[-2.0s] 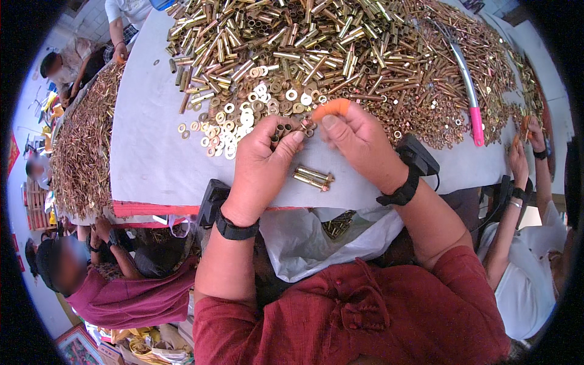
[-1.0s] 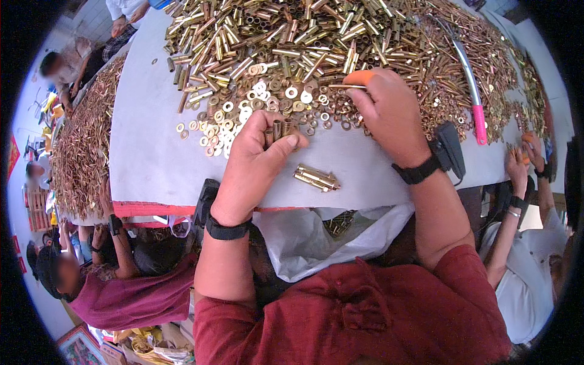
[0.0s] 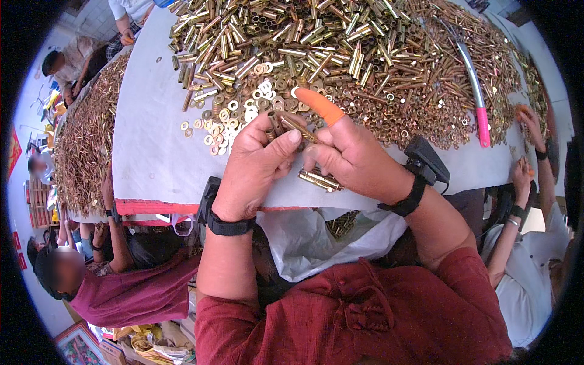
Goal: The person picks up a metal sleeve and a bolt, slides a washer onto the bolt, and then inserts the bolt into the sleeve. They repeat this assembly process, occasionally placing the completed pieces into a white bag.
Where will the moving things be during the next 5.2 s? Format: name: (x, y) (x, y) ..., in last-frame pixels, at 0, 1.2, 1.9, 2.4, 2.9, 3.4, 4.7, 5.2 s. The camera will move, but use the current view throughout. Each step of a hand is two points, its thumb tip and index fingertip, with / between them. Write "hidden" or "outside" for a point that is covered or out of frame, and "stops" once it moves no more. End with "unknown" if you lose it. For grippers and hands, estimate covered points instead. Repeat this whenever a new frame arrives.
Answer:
bunch of brass sleeves: (278, 124) (287, 138) (277, 134) (293, 140) (320, 135) (316, 135) (295, 133) (290, 134)
threaded brass bolt: (299, 130) (305, 132) (295, 127) (312, 135) (332, 134) (329, 132) (311, 130) (308, 127)
left hand: (295, 131)/(299, 122) (303, 144)/(298, 134) (293, 137)/(290, 136) (308, 145)/(305, 138) (323, 142)/(318, 133) (325, 144)/(318, 133) (308, 141)/(307, 140) (309, 141)/(306, 139)
right hand: (314, 150)/(303, 100) (318, 121)/(314, 116) (331, 139)/(335, 132) (325, 125)/(313, 121) (350, 135)/(342, 122) (345, 132)/(342, 121) (324, 129)/(318, 119) (324, 122)/(326, 124)

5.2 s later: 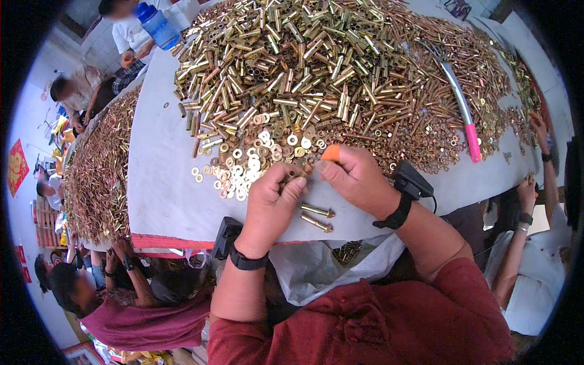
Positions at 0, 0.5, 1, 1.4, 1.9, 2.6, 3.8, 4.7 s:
bunch of brass sleeves: (289, 178) (284, 174) (280, 176) (286, 178) (311, 200) hidden hidden hidden
threaded brass bolt: (305, 171) (299, 169) (297, 173) (301, 174) (322, 205) hidden hidden hidden
threaded brass bolt: hidden hidden hidden hidden (355, 126) (460, 221) (350, 351) (332, 332)
left hand: (306, 183)/(304, 181) (297, 177)/(298, 176) (293, 178)/(295, 178) (298, 182)/(298, 178) (312, 203)/(314, 196) (301, 269)/(305, 243) (309, 326)/(316, 325) (324, 331)/(325, 331)
right hand: (317, 166)/(321, 166) (318, 162)/(310, 164) (338, 159)/(334, 152) (358, 146)/(354, 131) (356, 132)/(358, 123) (477, 213)/(475, 189) (365, 349)/(367, 342) (341, 340)/(350, 328)

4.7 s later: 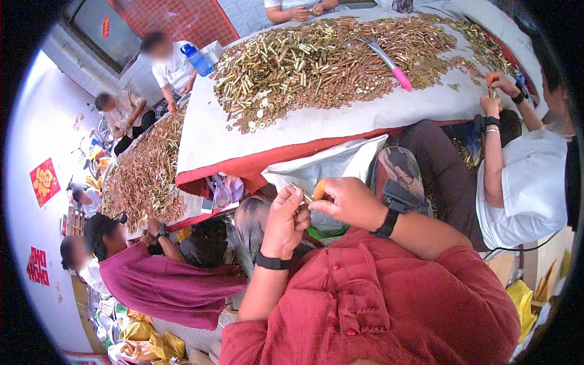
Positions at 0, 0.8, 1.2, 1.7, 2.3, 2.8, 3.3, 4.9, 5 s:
threaded brass bolt: (304, 194) (238, 119) (280, 116) (290, 106) (294, 106) (283, 108) (280, 108) (291, 112) (290, 110)
left hand: (296, 189)/(299, 194) (236, 118)/(240, 119) (278, 106)/(279, 109) (286, 111)/(284, 112) (293, 111)/(291, 111) (282, 107)/(284, 109) (279, 107)/(281, 108) (290, 116)/(289, 117) (289, 116)/(289, 117)
right hand: (314, 205)/(320, 196) (307, 121)/(306, 113) (293, 124)/(294, 120) (296, 104)/(296, 101) (297, 101)/(294, 100) (316, 115)/(315, 107) (308, 98)/(311, 94) (297, 101)/(301, 107) (296, 98)/(299, 105)

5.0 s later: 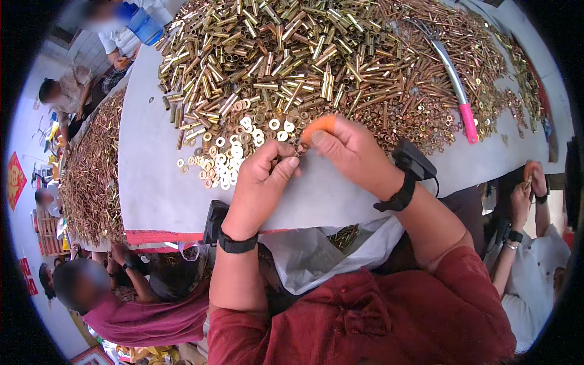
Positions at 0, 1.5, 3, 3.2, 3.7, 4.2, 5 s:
threaded brass bolt: (298, 152) (275, 185) hidden hidden hidden hidden hidden
brass sleeve: hidden (276, 144) (272, 147) (262, 144) (284, 162) (278, 152) (288, 160)
threaded brass bolt: hidden (355, 107) (280, 167) (261, 138) (295, 156) (285, 148) (297, 157)
left hand: (295, 162)/(294, 163) (276, 146)/(282, 130) (277, 153)/(282, 158) (263, 145)/(268, 146) (294, 164)/(291, 157) (282, 158)/(284, 157) (293, 165)/(289, 164)
right hand: (315, 136)/(315, 143) (368, 107)/(364, 95) (309, 168)/(303, 135) (320, 162)/(325, 151) (309, 141)/(303, 143) (308, 149)/(306, 135) (306, 160)/(304, 147)

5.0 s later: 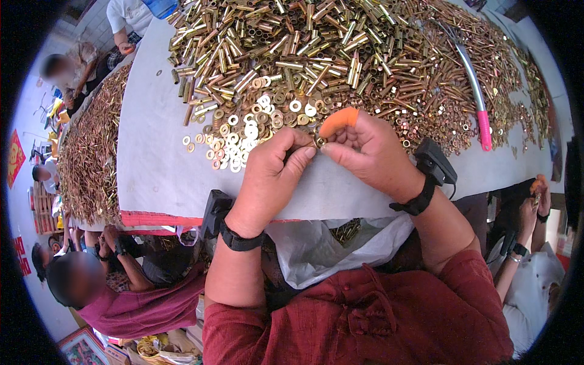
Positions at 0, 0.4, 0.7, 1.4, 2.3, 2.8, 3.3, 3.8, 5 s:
brass sleeve: (306, 146) (307, 146) (311, 147) (316, 154) (315, 152) (314, 151) (312, 143) (307, 141) hidden
threaded brass bolt: (317, 143) (318, 142) (323, 145) (327, 151) (325, 150) (325, 149) (322, 140) (317, 141) hidden
left hand: (311, 152)/(306, 150) (313, 153)/(309, 151) (315, 154)/(312, 154) (319, 161)/(316, 160) (318, 158)/(314, 158) (319, 158)/(315, 156) (317, 148)/(313, 150) (310, 144)/(309, 146) (294, 127)/(321, 115)
right hand: (326, 148)/(325, 134) (329, 146)/(321, 133) (333, 144)/(328, 131) (343, 154)/(336, 142) (337, 153)/(334, 140) (333, 149)/(334, 139) (336, 130)/(338, 138) (335, 132)/(328, 139) (391, 106)/(389, 92)

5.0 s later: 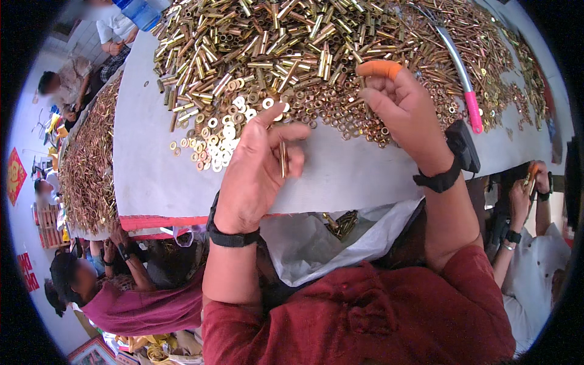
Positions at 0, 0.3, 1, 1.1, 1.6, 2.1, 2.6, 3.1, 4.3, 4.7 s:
brass sleeve: (284, 159) (271, 144) (266, 130) (268, 131) (254, 123) hidden hidden (273, 134) (277, 146) (279, 150)
threaded brass bolt: (364, 89) (314, 127) (286, 141) (285, 142) (254, 117) hidden hidden (280, 128) (275, 134) (286, 144)
left hand: (261, 124)/(292, 109) (259, 134)/(257, 100) (267, 135)/(259, 108) (269, 137)/(264, 113) (253, 126)/(263, 124) (258, 133)/(262, 133) (262, 135)/(264, 137) (279, 139)/(272, 137) (274, 144)/(272, 146) (280, 152)/(274, 147)
right hand: (366, 94)/(362, 80) (319, 136)/(312, 112) (297, 153)/(290, 128) (300, 145)/(294, 110) (319, 136)/(315, 118) (315, 143)/(316, 130) (290, 148)/(290, 137) (294, 126)/(291, 118) (318, 142)/(318, 135) (322, 146)/(318, 132)

